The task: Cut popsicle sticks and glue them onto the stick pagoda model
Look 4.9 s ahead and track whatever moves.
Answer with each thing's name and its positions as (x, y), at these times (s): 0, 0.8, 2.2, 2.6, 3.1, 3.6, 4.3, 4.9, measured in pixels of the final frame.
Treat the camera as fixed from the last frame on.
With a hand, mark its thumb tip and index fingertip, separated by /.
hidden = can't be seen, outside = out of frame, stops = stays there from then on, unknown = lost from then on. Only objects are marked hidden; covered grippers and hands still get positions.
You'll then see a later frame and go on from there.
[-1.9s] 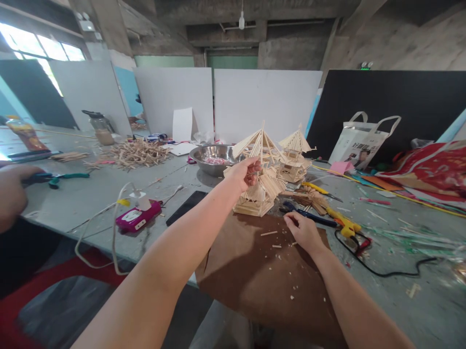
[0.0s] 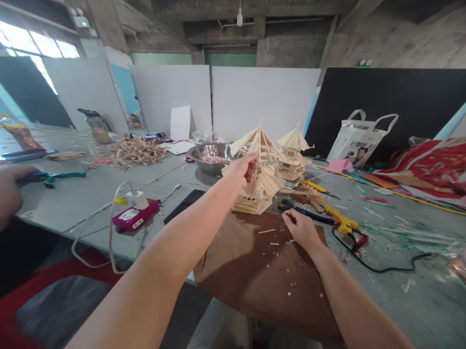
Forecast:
small wooden stick: (258, 156) (257, 179) (264, 197) (263, 197) (273, 203) (270, 204) stops
blue-handled cutters: (299, 210) (299, 210) (307, 190) (300, 195) (310, 198) (285, 206) stops
left hand: (260, 153)/(255, 163) (260, 177)/(259, 185) (264, 204)/(268, 210) (263, 204)/(264, 214) (269, 209)/(270, 216) (267, 208)/(266, 215) stops
right hand: (286, 217)/(282, 217) (292, 212)/(289, 213) (304, 210)/(302, 210) (295, 216)/(286, 208) (293, 214)/(294, 205) (288, 222)/(289, 201) stops

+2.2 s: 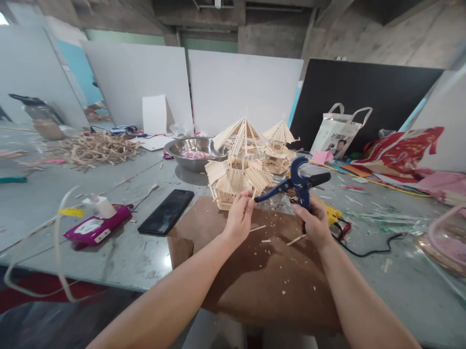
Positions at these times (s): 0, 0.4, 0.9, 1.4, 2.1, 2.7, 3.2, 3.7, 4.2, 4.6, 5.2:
small wooden stick: (253, 195) (252, 195) (262, 201) stops
blue-handled cutters: (297, 185) (290, 190) (300, 193) (275, 202) stops
left hand: (254, 203)/(258, 208) (252, 203)/(253, 213) (259, 207)/(259, 214) (257, 207)/(256, 214) (257, 207)/(253, 215) (257, 206)/(253, 216) (257, 206)/(253, 216) (258, 207)/(253, 216) (257, 206)/(254, 214) (256, 206)/(255, 213) (256, 206)/(256, 210)
right hand: (295, 206)/(293, 206) (286, 213)/(277, 205) (283, 210)/(284, 201) (279, 219)/(278, 197) (280, 220)/(277, 199) (281, 221)/(278, 200) (282, 220)/(278, 199) (283, 219)/(278, 200) (278, 217)/(276, 204) (277, 217)/(276, 209) (277, 218)/(276, 211)

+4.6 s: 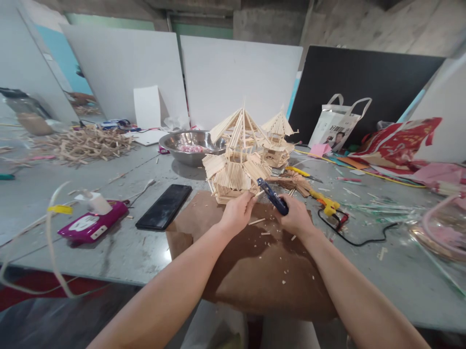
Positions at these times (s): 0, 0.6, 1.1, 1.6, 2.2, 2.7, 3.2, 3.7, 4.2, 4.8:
small wooden stick: (258, 194) (259, 194) (259, 193) (258, 193) (254, 195) (253, 194) (253, 192) (256, 191) (238, 179) (240, 153)
blue-handled cutters: (273, 196) (272, 197) (272, 196) (271, 196) (268, 199) (267, 198) (270, 194) (284, 188) (280, 191) (278, 192)
left hand: (255, 199)/(253, 206) (254, 199)/(254, 204) (254, 199)/(254, 204) (254, 198)/(253, 205) (255, 200)/(255, 202) (254, 200)/(255, 202) (254, 198)/(252, 206) (259, 197)/(263, 194) (243, 184)/(243, 189) (241, 151)/(239, 156)
right hand: (276, 210)/(275, 202) (275, 211)/(274, 204) (275, 210)/(275, 205) (275, 209)/(275, 206) (274, 213)/(271, 199) (273, 212)/(272, 206) (273, 208)/(275, 205) (284, 201)/(289, 191) (284, 206)/(286, 194) (283, 207)/(284, 195)

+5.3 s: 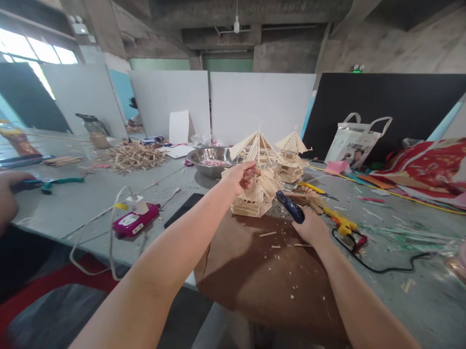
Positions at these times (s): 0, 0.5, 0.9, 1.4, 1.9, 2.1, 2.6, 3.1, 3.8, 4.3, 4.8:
small wooden stick: (256, 165) (257, 163) (256, 164) (256, 164) (256, 163) (256, 163) (257, 176) (281, 209) (279, 211) (275, 208) (271, 206)
blue-handled cutters: (290, 207) (289, 208) (287, 211) (284, 217) (284, 217) (284, 218) (286, 221) (296, 231) stops
yellow hot glue gun: (342, 223) (342, 223) (342, 223) (342, 223) (342, 223) (342, 223) (342, 223) (333, 210) (336, 200) (331, 195) (305, 210)
left hand: (256, 163)/(255, 167) (256, 161)/(255, 164) (257, 162)/(254, 165) (258, 161)/(253, 165) (257, 160)/(254, 164) (257, 160)/(254, 165) (261, 181)/(256, 186) (277, 215)/(276, 216) (273, 217)/(271, 221) (270, 215)/(268, 217) (268, 213)/(266, 214)
right hand: (295, 220)/(297, 208) (295, 222)/(296, 212) (294, 224)/(294, 216) (288, 229)/(292, 217) (287, 230)/(293, 217) (286, 230)/(293, 217) (284, 228)/(291, 216) (335, 212)/(342, 214) (336, 208)/(341, 207) (325, 207)/(323, 203) (299, 222)/(302, 221)

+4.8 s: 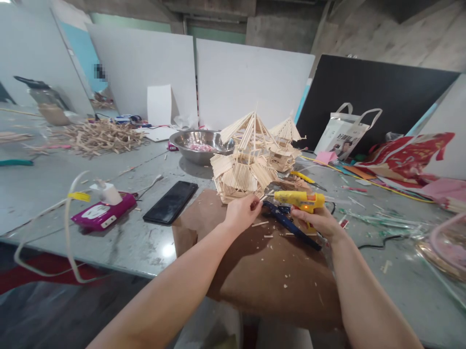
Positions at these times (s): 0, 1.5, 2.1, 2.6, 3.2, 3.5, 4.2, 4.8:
small wooden stick: (264, 197) (265, 195) (265, 195) (265, 194) (266, 194) (265, 194) (255, 176) (251, 156)
yellow hot glue gun: (301, 201) (299, 202) (303, 200) (306, 199) (310, 197) stops
left hand: (261, 204)/(258, 205) (260, 203)/(258, 204) (260, 203)/(258, 204) (260, 202)/(258, 204) (260, 202)/(257, 204) (260, 202)/(258, 204) (256, 182)/(255, 188) (249, 153)/(248, 159)
right hand: (293, 213)/(296, 212) (289, 215)/(290, 211) (293, 211)/(295, 210) (294, 209)/(298, 209) (297, 206)/(302, 208) stops

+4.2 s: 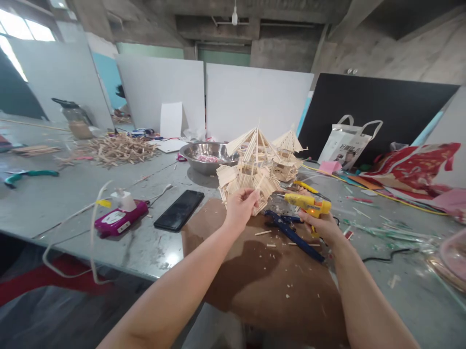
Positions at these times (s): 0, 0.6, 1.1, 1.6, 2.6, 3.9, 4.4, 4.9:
small wooden stick: (258, 186) (254, 167) (254, 165) (254, 163) (255, 163) (256, 157) stops
left hand: (259, 192)/(259, 197) (253, 165)/(252, 170) (253, 163)/(252, 167) (253, 162)/(252, 165) (253, 161)/(252, 166) (255, 152)/(253, 161) stops

